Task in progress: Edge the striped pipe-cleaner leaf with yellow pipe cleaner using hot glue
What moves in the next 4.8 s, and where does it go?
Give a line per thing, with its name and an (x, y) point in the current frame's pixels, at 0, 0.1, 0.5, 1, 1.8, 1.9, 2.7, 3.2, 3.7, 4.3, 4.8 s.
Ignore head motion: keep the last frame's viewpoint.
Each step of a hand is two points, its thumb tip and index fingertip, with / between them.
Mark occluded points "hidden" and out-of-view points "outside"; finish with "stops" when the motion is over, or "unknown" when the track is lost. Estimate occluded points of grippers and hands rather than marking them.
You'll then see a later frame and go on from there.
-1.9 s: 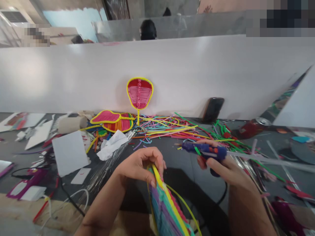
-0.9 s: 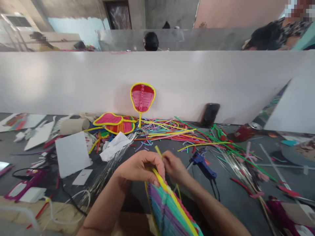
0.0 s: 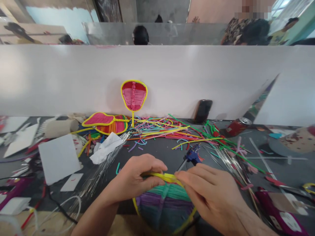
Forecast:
yellow pipe cleaner: (172, 178) (172, 178) (172, 179) (169, 175) (169, 175) (169, 174) (166, 176) (167, 174) (166, 175) (167, 174) (170, 174)
left hand: (163, 180)/(165, 174) (163, 179)/(166, 175) (165, 177)/(167, 181) (163, 172)/(165, 177) (164, 171)/(164, 174) (163, 170)/(164, 175) (163, 174)/(163, 178) (163, 170)/(163, 177) (161, 170)/(163, 170) (163, 169)/(167, 168) (161, 169)/(163, 175)
right hand: (184, 181)/(175, 179) (184, 181)/(174, 178) (184, 181)/(173, 179) (179, 179)/(172, 177) (176, 178)/(172, 176) (176, 178)/(172, 177) (175, 178)/(169, 175) (176, 180)/(169, 177) (174, 180)/(168, 176) (174, 177)/(168, 175) (177, 178)/(172, 176)

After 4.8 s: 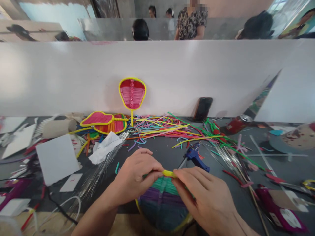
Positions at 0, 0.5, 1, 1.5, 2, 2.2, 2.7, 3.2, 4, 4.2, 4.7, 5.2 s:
teal and purple striped pipe-cleaner leaf: (161, 201) (160, 201) (161, 203) (160, 202) (160, 201) (160, 202) (159, 208) (156, 213) (157, 214) (156, 214) (155, 213) (155, 210)
yellow pipe cleaner: (169, 174) (168, 175) (165, 173) (172, 178) (168, 174) (167, 173) (165, 178) (160, 183) (160, 181) stops
left hand: (161, 169)/(163, 175) (161, 171)/(163, 170) (163, 176)/(168, 166) (161, 174)/(161, 174) (161, 173)/(164, 165) (158, 171)/(162, 163) (156, 175)/(159, 158) (152, 174)/(153, 176) (149, 179)/(153, 174) (149, 176)/(149, 176) (148, 176)/(150, 171) (140, 178)/(146, 172)
right hand: (177, 178)/(172, 176) (177, 180)/(172, 181) (173, 180)/(167, 179) (175, 182)/(168, 176) (175, 182)/(169, 177) (175, 182)/(168, 177) (174, 189)/(167, 184) (171, 195)/(163, 188) (170, 194)/(161, 188) (168, 194)/(160, 188) stops

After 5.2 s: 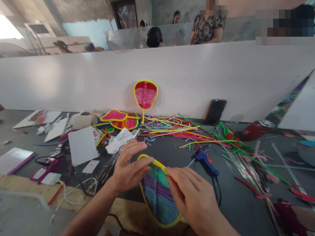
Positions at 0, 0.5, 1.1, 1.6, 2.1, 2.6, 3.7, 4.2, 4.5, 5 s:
teal and purple striped pipe-cleaner leaf: (158, 191) (158, 193) (157, 191) (157, 188) (156, 183) (156, 182) (160, 181) (161, 183) stops
yellow pipe cleaner: (163, 167) (162, 169) (167, 172) (166, 169) (171, 166) (172, 169) (178, 169) (182, 170) stops
left hand: (147, 164)/(153, 160) (157, 174)/(158, 159) (157, 164)/(158, 162) (163, 166)/(166, 164) (160, 156)/(161, 159) (161, 154)/(162, 158) (158, 157)/(160, 140) (157, 151)/(159, 153) (157, 155)/(158, 152) (157, 157)/(159, 153)
right hand: (169, 179)/(163, 173) (168, 180)/(161, 172) (174, 180)/(169, 175) (172, 176)/(166, 172) (180, 173)/(172, 168) (174, 177)/(171, 169) (181, 178)/(179, 172) (185, 182)/(184, 175) (186, 182)/(184, 176) (187, 184)/(184, 177)

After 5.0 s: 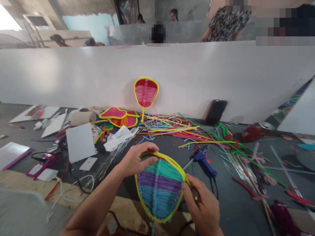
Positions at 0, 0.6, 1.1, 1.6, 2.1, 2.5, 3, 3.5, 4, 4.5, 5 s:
teal and purple striped pipe-cleaner leaf: (159, 184) (159, 184) (160, 185) (161, 183) (161, 182) (160, 182) (159, 181) (161, 185) (158, 200) stops
blue hot glue gun: (202, 159) (202, 159) (198, 155) (201, 155) (233, 167) (206, 166) (203, 167) (201, 169) (193, 184) (188, 180) (187, 180)
yellow pipe cleaner: (182, 171) (181, 175) (187, 171) (190, 174) (204, 193) (204, 187) (205, 183) (200, 192) (150, 197) (147, 196) (146, 196)
left hand: (156, 156)/(157, 152) (162, 157)/(167, 156) (164, 158)/(167, 158) (166, 159)/(170, 160) (166, 158)/(170, 159) (165, 158)/(170, 158) (165, 155)/(170, 157) (162, 158)/(166, 160) (149, 163)/(153, 166) (151, 161)/(147, 165) (150, 161)/(148, 165)
right hand: (185, 184)/(182, 177) (184, 184)/(180, 177) (205, 162)/(200, 157) (204, 161)/(206, 151) (226, 170)/(214, 172) (206, 171)/(195, 177) (202, 175)/(194, 181) (201, 176)/(191, 179) (189, 194)/(177, 180) (182, 190)/(172, 188) (181, 189)/(174, 178)

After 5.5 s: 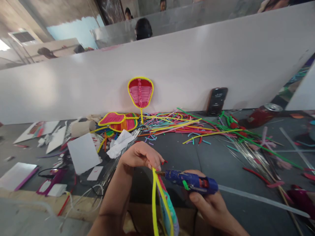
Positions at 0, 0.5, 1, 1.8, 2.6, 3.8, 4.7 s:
teal and purple striped pipe-cleaner leaf: (166, 208) (165, 209) (166, 205) (164, 192) (165, 183) (171, 197) (166, 196)
blue hot glue gun: (195, 183) (195, 184) (206, 181) (202, 157) stops
yellow pipe cleaner: (154, 205) (153, 207) (154, 202) (153, 186) (155, 179) (182, 167) (180, 172)
left hand: (153, 168)/(152, 171) (153, 169)/(152, 172) (152, 168)/(154, 171) (153, 165)/(159, 167) (155, 160)/(160, 163) (170, 164)/(172, 165) (166, 166)/(169, 162)
right hand: (190, 192)/(182, 179) (189, 193)/(181, 181) (198, 186)/(193, 170) (203, 117)/(204, 113) (194, 116)/(194, 113) (185, 173)/(173, 168) (183, 177)/(174, 171)

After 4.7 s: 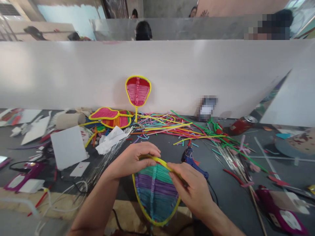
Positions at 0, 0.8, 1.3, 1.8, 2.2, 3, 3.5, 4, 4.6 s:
teal and purple striped pipe-cleaner leaf: (156, 190) (156, 188) (157, 189) (157, 185) (156, 186) (157, 186) (155, 184) (153, 180) (155, 179)
yellow pipe cleaner: (170, 168) (170, 169) (169, 168) (172, 165) (173, 165) (172, 161) stops
left hand: (157, 163)/(160, 159) (155, 158)/(156, 160) (163, 160)/(163, 166) (156, 158)/(158, 154) (158, 154)/(157, 158) (160, 157)/(162, 159) (159, 155)/(160, 157) (155, 152)/(153, 152) (154, 157)/(154, 141)
right hand: (172, 174)/(165, 167) (173, 172)/(168, 169) (172, 173)/(167, 170) (174, 169)/(169, 165) (176, 170)/(170, 165) (174, 162)/(166, 160) (172, 162)/(167, 156) (174, 163)/(168, 158) (175, 167)/(171, 158)

